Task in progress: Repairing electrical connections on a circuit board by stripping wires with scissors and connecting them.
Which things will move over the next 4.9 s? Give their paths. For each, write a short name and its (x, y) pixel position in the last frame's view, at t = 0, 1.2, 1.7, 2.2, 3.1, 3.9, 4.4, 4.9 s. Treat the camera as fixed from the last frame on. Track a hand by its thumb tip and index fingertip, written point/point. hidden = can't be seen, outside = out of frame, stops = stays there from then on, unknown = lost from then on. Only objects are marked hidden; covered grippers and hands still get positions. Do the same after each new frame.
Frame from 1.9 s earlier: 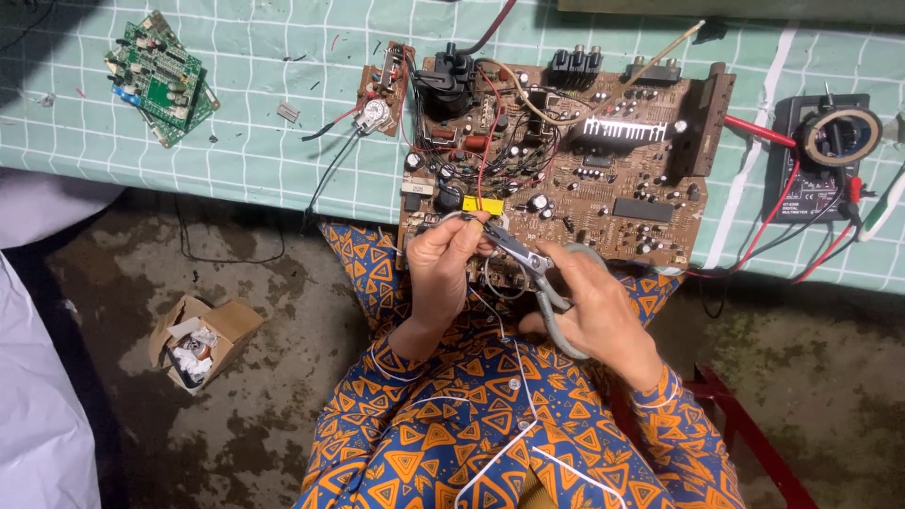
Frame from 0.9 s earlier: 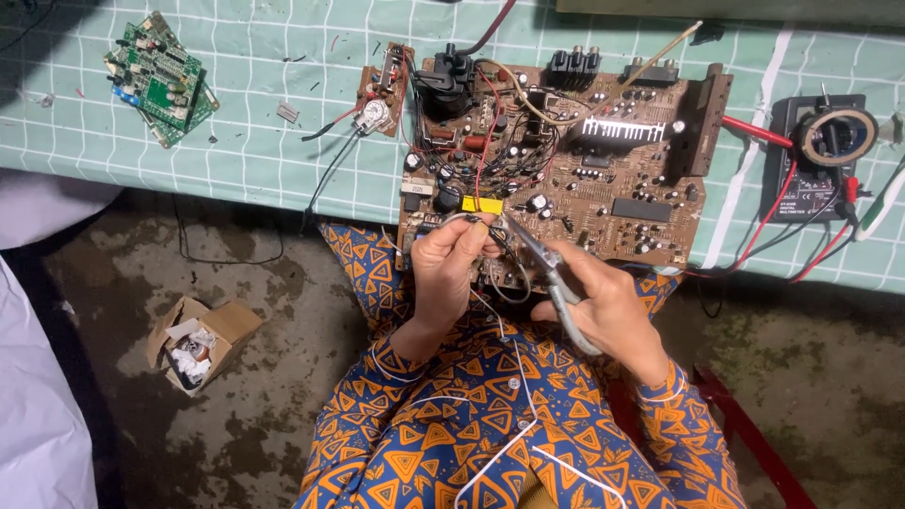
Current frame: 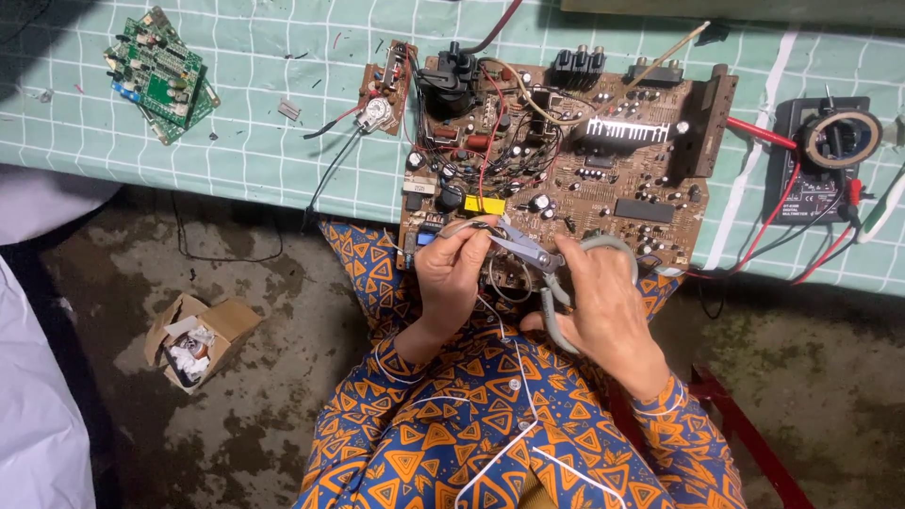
left hand: (486, 233)/(494, 226) (478, 236)/(481, 233) (478, 238)/(483, 240) (479, 237)/(486, 241) (486, 240)/(494, 239) (478, 235)/(505, 248) (474, 219)/(497, 243) (506, 263)/(501, 215)
right hand: (523, 320)/(558, 231) (517, 311)/(546, 245) (520, 305)/(546, 245) (519, 303)/(543, 241) (507, 332)/(545, 233) (518, 315)/(546, 237) (517, 315)/(545, 239) (510, 327)/(554, 229)

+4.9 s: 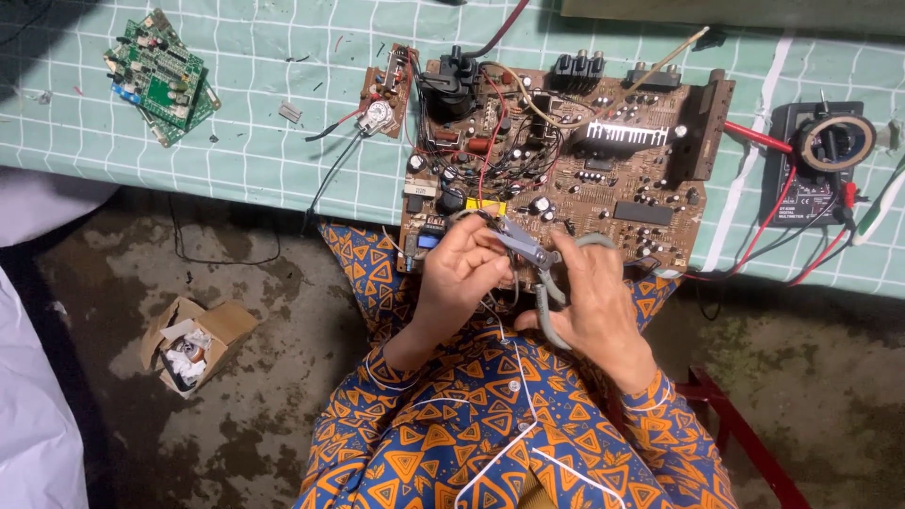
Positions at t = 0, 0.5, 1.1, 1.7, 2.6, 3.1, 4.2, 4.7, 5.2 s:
grey-handled scissors: (552, 267) (549, 269) (545, 272) (543, 276) (547, 280) (560, 292) (616, 235) (603, 311) (609, 254)
grey wire with black taped joint: (491, 221) (497, 231) (499, 237) (501, 240) (495, 251) (512, 241) (519, 240) (510, 225) (569, 279)
left hand: (507, 263)/(503, 216) (516, 277)/(513, 237) (515, 271)/(510, 228) (519, 274)/(514, 232) (517, 265)/(517, 252) (500, 249)/(503, 224) (489, 250)/(505, 251) (474, 226)/(491, 225) (555, 322)/(572, 316)
right hand: (511, 327)/(555, 230) (512, 326)/(552, 229) (512, 300)/(550, 233) (514, 302)/(542, 243) (508, 291)/(528, 253) (531, 298)/(542, 264) (574, 240)/(624, 197) (570, 372)/(590, 273) (569, 251)/(597, 200)

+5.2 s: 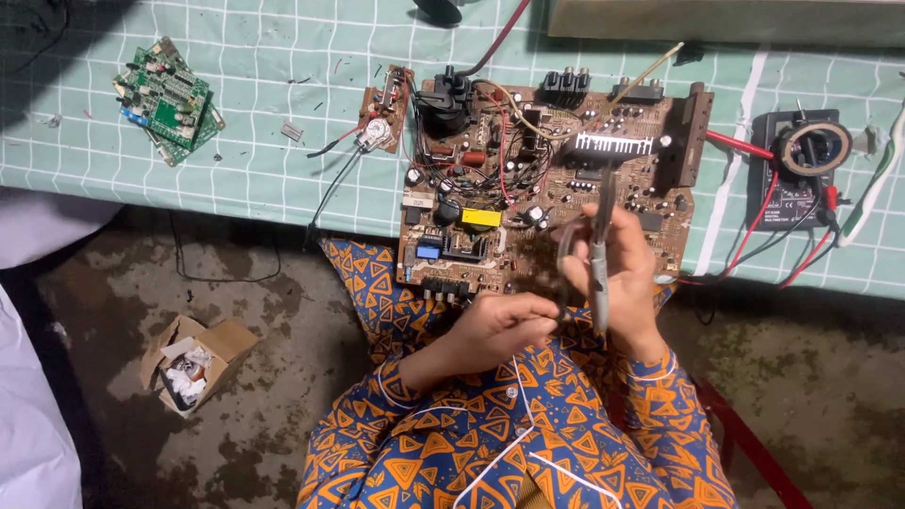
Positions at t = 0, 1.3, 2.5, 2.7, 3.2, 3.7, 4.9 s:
grey-handled scissors: (600, 257) (583, 288) (567, 293) (571, 285) (558, 286) (552, 285) (548, 285)
grey wire with black taped joint: (561, 283) (520, 273) (509, 238) (508, 234) (500, 240) stops
left hand: (550, 325)/(566, 319) (512, 237)/(530, 266) (517, 239)/(516, 244) (504, 244)/(504, 242) (488, 229)/(490, 238) (490, 228)/(491, 243) (488, 220)/(490, 233)
right hand: (561, 256)/(586, 206) (546, 292)/(562, 261) (529, 343)/(560, 256) (523, 344)/(566, 246) (513, 340)/(556, 248) (507, 325)/(556, 245) (512, 308)/(548, 252)

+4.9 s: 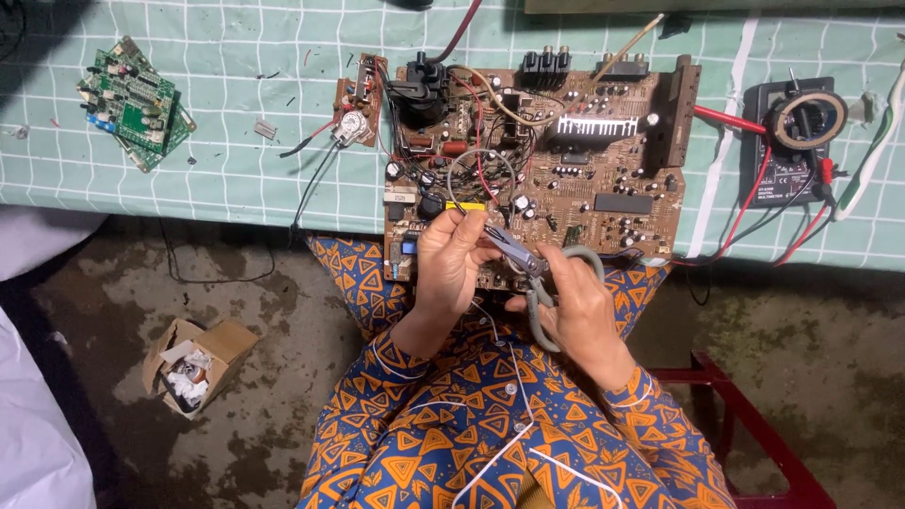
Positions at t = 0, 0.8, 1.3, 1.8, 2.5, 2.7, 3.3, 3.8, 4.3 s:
grey-handled scissors: (542, 277) (544, 281) (546, 282) (552, 284) (571, 278) (563, 275) stops
left hand: (476, 214)/(479, 227) (480, 218)/(490, 224) (487, 223)/(497, 221) (487, 226)/(501, 215) (480, 221)/(500, 210) (482, 226)/(498, 213) (481, 224)/(492, 218) (484, 230)/(495, 225) (485, 230)/(496, 224)
right hand: (506, 302)/(539, 244) (505, 328)/(534, 240) (510, 327)/(534, 244) (523, 318)/(539, 253) (536, 334)/(567, 242) (525, 326)/(555, 239) (524, 323)/(556, 232) (525, 321)/(559, 239) (526, 338)/(562, 236)

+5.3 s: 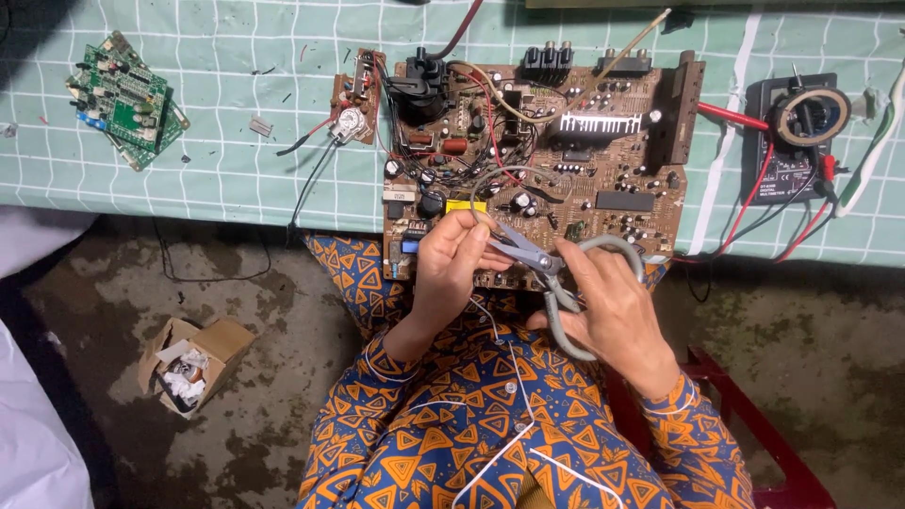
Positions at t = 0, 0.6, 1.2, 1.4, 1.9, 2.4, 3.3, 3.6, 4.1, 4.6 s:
grey-handled scissors: (561, 273) (562, 274) (563, 276) (562, 276) (584, 278) (571, 282) (565, 275) (564, 275) (569, 279) (882, 242)
grey wire with black taped joint: (498, 238) (497, 239) (497, 241) (496, 241) (502, 244) (492, 231) (492, 228) (491, 228) (498, 234) (472, 233)
left hand: (481, 229)/(496, 228) (474, 228)/(489, 225) (472, 229)/(486, 226) (472, 230)/(486, 227) (464, 222)/(481, 220) (446, 214)/(460, 209) (455, 212)/(465, 213) (451, 214)/(462, 213) (457, 216)/(470, 215) (441, 211)/(453, 210)
right hand: (525, 321)/(557, 236) (526, 327)/(556, 237) (534, 313)/(557, 242) (540, 307)/(558, 243) (548, 348)/(582, 235) (532, 349)/(569, 244) (525, 311)/(566, 238) (532, 304)/(565, 238) (533, 330)/(568, 236) (832, 237)/outside

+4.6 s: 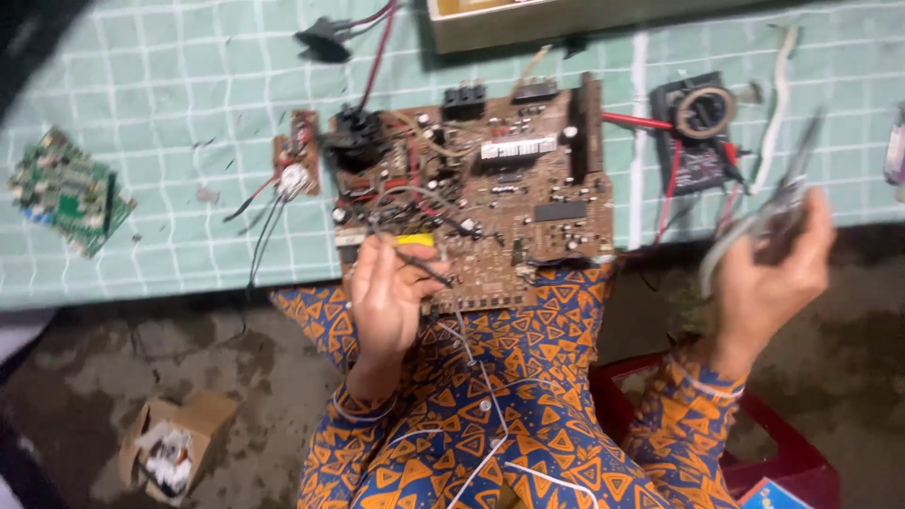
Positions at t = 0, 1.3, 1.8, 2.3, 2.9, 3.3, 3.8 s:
grey-handled scissors: (775, 215) (817, 137) stops
grey wire with black taped joint: (420, 264) (455, 264) (466, 276) (492, 340) (480, 320) (509, 384) (534, 372)
left hand: (387, 248)/(399, 245) (432, 260)/(434, 251) (443, 269)/(436, 267) (462, 350)/(423, 335) (457, 313)/(417, 306) (487, 392)/(431, 385) (483, 367)/(450, 371)
right hand: (741, 216)/(817, 191) (475, 285)/(463, 282) (496, 281)/(472, 287) (530, 340)/(525, 352) (596, 408)/(580, 399) (562, 456)/(600, 437) (619, 425)/(633, 424)

